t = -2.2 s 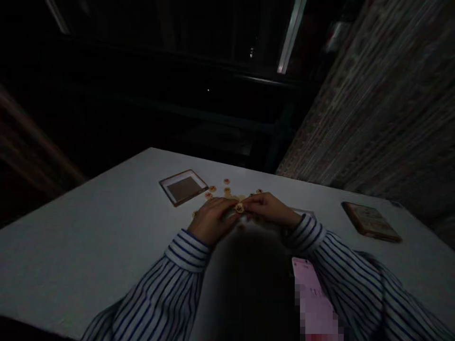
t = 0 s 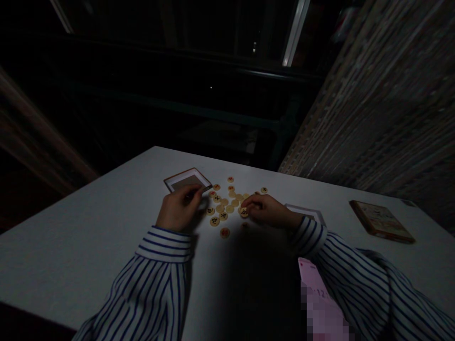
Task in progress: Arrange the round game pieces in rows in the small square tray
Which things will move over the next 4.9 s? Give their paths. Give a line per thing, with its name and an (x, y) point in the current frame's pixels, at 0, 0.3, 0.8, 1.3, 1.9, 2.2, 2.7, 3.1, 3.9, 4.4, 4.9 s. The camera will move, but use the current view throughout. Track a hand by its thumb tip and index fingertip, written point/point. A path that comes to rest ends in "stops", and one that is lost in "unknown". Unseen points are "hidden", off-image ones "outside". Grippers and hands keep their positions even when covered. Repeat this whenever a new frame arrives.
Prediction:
round wooden piece with black character: (244, 211) (238, 216) (232, 218) (234, 221) stops
left hand: (201, 193)/(202, 188) (208, 198)/(209, 192) (211, 199)/(212, 193) (207, 197)/(208, 193) (212, 200)/(213, 196) (212, 201)/(214, 197) (217, 210)/(221, 209) (217, 210)/(219, 208) (216, 199)/(217, 191) (213, 192)/(215, 186) (212, 191)/(213, 187)
right hand: (248, 213)/(241, 210) (244, 214)/(236, 214) (236, 219)/(228, 217) (235, 224)/(231, 218) (234, 225)/(236, 220) (235, 223)/(238, 215) (237, 215)/(238, 212) (238, 214)/(238, 212) (242, 205)/(240, 206) (241, 205)/(239, 206) (236, 203)/(233, 201)

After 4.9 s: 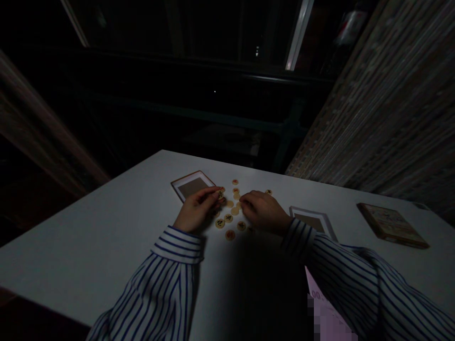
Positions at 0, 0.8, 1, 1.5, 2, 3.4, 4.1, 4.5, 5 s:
round wooden piece with black character: (235, 210) (235, 210) (235, 210) (235, 210) (236, 211) (232, 200) (231, 200) (230, 201) (235, 205)
left hand: (220, 194)/(220, 190) (214, 198)/(212, 193) (214, 201)/(213, 197) (215, 204)/(215, 205) (216, 205)/(214, 212) (229, 207)/(230, 196) (232, 207)/(233, 197) (232, 207)/(233, 199) (210, 194)/(212, 188)
right hand: (243, 206)/(240, 203) (243, 206)/(240, 204) (243, 206)/(241, 205) (244, 207)/(241, 207) (239, 214)/(236, 209) (236, 204)/(232, 200) (234, 199)/(230, 203) (233, 200)/(229, 203) (237, 202)/(232, 203)

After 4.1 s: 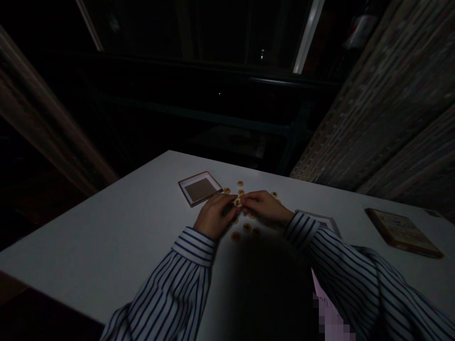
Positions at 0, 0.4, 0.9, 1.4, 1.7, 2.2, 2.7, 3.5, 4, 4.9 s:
round wooden piece with black character: (237, 202) (237, 203) (241, 207) (242, 213) stops
left hand: (238, 209)/(239, 199) (239, 209)/(240, 201) (217, 195)/(219, 189) (222, 198)/(222, 192) (223, 198)/(223, 193) (227, 202)/(228, 197) (226, 203)/(228, 198) (224, 204)/(229, 198) (227, 205)/(230, 197) (235, 204)/(235, 197)
right hand: (241, 201)/(236, 205) (240, 202)/(236, 205) (243, 204)/(238, 205) (246, 212)/(242, 212) (246, 213)/(243, 215) (244, 215)/(243, 216) (245, 214)/(243, 214) (235, 207)/(233, 205) (236, 203)/(235, 202) (235, 198)/(233, 199)

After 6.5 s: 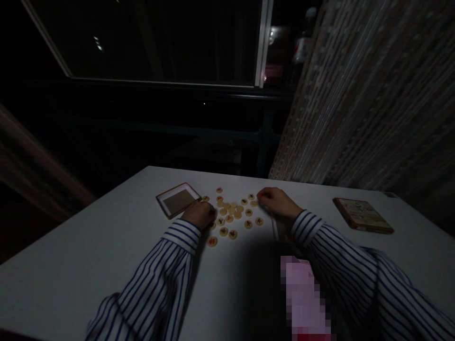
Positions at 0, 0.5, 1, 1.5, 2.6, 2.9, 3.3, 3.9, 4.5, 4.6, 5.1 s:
round wooden piece with red character: (253, 203) (253, 203) (253, 202) (253, 200) (259, 193) (261, 193) (268, 196) (279, 198) (282, 200) (282, 201) (287, 207)
left hand: (216, 215)/(212, 221) (233, 195)/(234, 194) (239, 192)/(241, 191) (240, 192)/(242, 189) (262, 196)/(262, 193) (264, 196)/(264, 194) (270, 198)/(269, 197) (283, 202)/(281, 198) (286, 205)/(283, 199) (287, 205)/(284, 199) (290, 205)/(284, 204)
right hand: (261, 198)/(256, 198) (258, 204)/(255, 200) (255, 206)/(253, 201) (253, 202)/(251, 201) (262, 192)/(257, 195) (264, 192)/(258, 195) (280, 195)/(275, 193) (285, 201)/(281, 199) (289, 203)/(285, 202) (289, 204)/(285, 202) (292, 208)/(287, 208)

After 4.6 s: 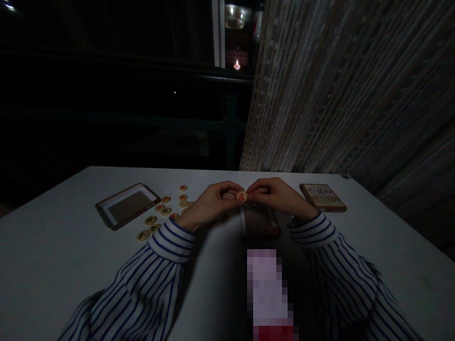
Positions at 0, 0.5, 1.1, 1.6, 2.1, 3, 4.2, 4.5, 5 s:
round wooden piece with red character: (242, 196) (247, 202) (247, 203) (247, 202) (249, 204) (249, 197) (251, 204) (252, 214) (249, 223)
left hand: (246, 200)/(245, 194) (249, 200)/(246, 198) (247, 196)/(247, 199) (247, 198)/(247, 198) (248, 201)/(249, 198) (248, 197)/(250, 194) (239, 206)/(241, 202) (237, 222)/(239, 216) (239, 231)/(243, 223)
right hand: (249, 198)/(247, 197) (252, 202)/(249, 203) (253, 202)/(248, 201) (255, 203)/(248, 200) (254, 203)/(247, 200) (256, 199)/(247, 194) (253, 208)/(247, 201) (255, 216)/(251, 212) (252, 224)/(251, 225)

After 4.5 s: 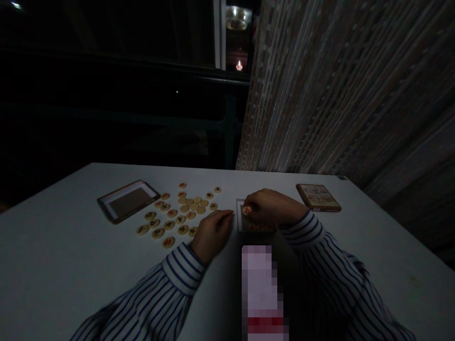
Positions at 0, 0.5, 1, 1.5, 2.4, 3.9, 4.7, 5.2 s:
round wooden piece with red character: (247, 210) (243, 219) hidden hidden hidden (240, 230) (240, 230) hidden
left hand: (232, 219)/(235, 213) (234, 227)/(239, 219) (235, 233)/(239, 219) (236, 233)/(239, 220) (236, 234)/(239, 220) (234, 226)/(236, 225) (177, 198)/(179, 197) (173, 204)/(176, 202)
right hand: (250, 213)/(246, 209) (247, 221)/(246, 222) (244, 224)/(245, 224) (242, 226)/(246, 226) (245, 225)/(244, 226) (249, 205)/(248, 207) (239, 203)/(237, 203) (211, 211)/(212, 211)

